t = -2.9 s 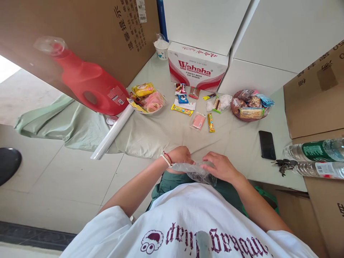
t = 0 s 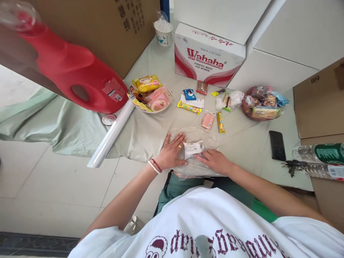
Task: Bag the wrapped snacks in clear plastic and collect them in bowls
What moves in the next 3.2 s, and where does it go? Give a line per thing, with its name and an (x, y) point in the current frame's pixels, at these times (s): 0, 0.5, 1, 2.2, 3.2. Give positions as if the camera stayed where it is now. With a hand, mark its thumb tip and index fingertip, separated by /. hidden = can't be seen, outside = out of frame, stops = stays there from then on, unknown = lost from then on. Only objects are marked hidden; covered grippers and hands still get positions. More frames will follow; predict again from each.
clear plastic sheet: (195, 154) (195, 153) (193, 144) (189, 152) hidden
left hand: (185, 160)/(187, 139) (175, 169)/(181, 168) (176, 139)/(172, 130) (187, 142)/(184, 142) (201, 171)/(204, 166)
right hand: (205, 160)/(197, 158) (216, 173)/(210, 171) (206, 136)/(203, 126) (194, 158)/(187, 155) (180, 151)/(181, 149)

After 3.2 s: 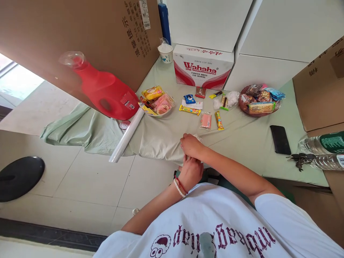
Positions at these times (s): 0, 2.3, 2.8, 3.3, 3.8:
brown bowl filled with snacks: (259, 100) (259, 100) (258, 100) (283, 104) (294, 97)
left hand: (201, 164)/(204, 160) (195, 149)/(197, 149) stops

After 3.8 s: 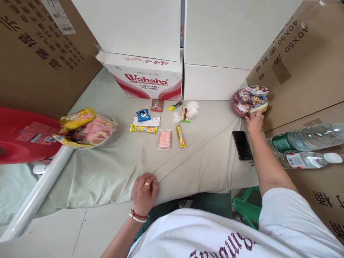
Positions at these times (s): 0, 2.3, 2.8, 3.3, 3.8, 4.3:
brown bowl filled with snacks: (249, 102) (249, 87) stops
clear plastic bowl: (88, 133) (151, 113) (142, 104) (218, 138) (219, 107) (219, 107)
bunch of yellow and pink wrapped snacks: (86, 128) (160, 112) (163, 116) (160, 115) stops
left hand: (154, 180)/(157, 178) (144, 110)/(144, 112) (140, 112)/(141, 113) (156, 160)/(156, 154) (134, 164)/(125, 156) (135, 165)/(126, 157)
right hand: (246, 117)/(248, 115) (231, 182)/(230, 178) (244, 196)/(243, 193) (217, 156)/(212, 154) (221, 115)/(218, 110) (224, 156)/(219, 154)

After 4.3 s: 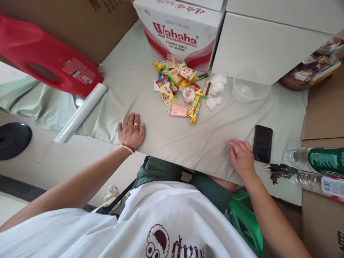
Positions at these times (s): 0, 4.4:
left hand: (143, 125)/(138, 115) (119, 72)/(121, 69)
right hand: (232, 148)/(227, 144) (205, 143)/(207, 148)

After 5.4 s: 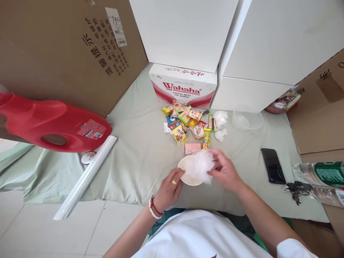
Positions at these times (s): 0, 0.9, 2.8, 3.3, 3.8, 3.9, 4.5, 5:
white paper cup with teal print: (191, 171) (209, 169) (320, 82) hidden hidden hidden hidden hidden
wad of white translucent plastic: (200, 165) (217, 113) stops
clear plastic sheet: (221, 135) (221, 135) (221, 135) (221, 135) (221, 135) (221, 135) (221, 135) (202, 165)
left hand: (180, 181)/(186, 174) (203, 185)/(208, 186) (161, 181)/(158, 168) (162, 181)/(160, 168) (160, 182)/(159, 169) (160, 182)/(158, 170) (159, 184)/(159, 173) (189, 182)/(185, 172)
right hand: (207, 168)/(205, 151) (205, 171)/(202, 169) (323, 92)/(322, 87) (307, 81)/(311, 72) (273, 126)/(274, 127) (269, 129)/(270, 130) (233, 134)/(233, 129) (205, 169)/(204, 170)

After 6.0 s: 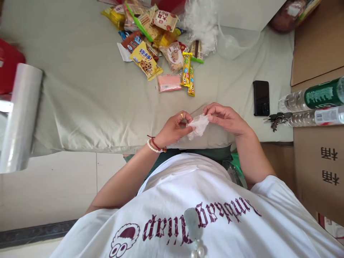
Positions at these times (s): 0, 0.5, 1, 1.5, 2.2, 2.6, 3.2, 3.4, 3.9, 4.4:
clear plastic sheet: (198, 125) (186, 120) (183, 125) (183, 121) (190, 129) (186, 129) (187, 123) (184, 126) (183, 117) (186, 123)
left hand: (199, 128)/(190, 124) (186, 126)/(179, 119) (176, 130)/(169, 126) (170, 128)/(159, 129) (184, 133)/(183, 129) (186, 131)/(185, 133) (169, 118)/(173, 121) (181, 117)/(176, 120) (162, 111)/(152, 123) (149, 113)/(140, 116)
right hand: (208, 120)/(208, 121) (189, 120)/(188, 110) (198, 119)/(196, 116) (199, 118)/(200, 115) (205, 113)/(208, 117) (214, 109)/(211, 106) (198, 109)/(197, 113) (191, 113)/(191, 115) (204, 104)/(205, 113) (213, 102)/(214, 103)

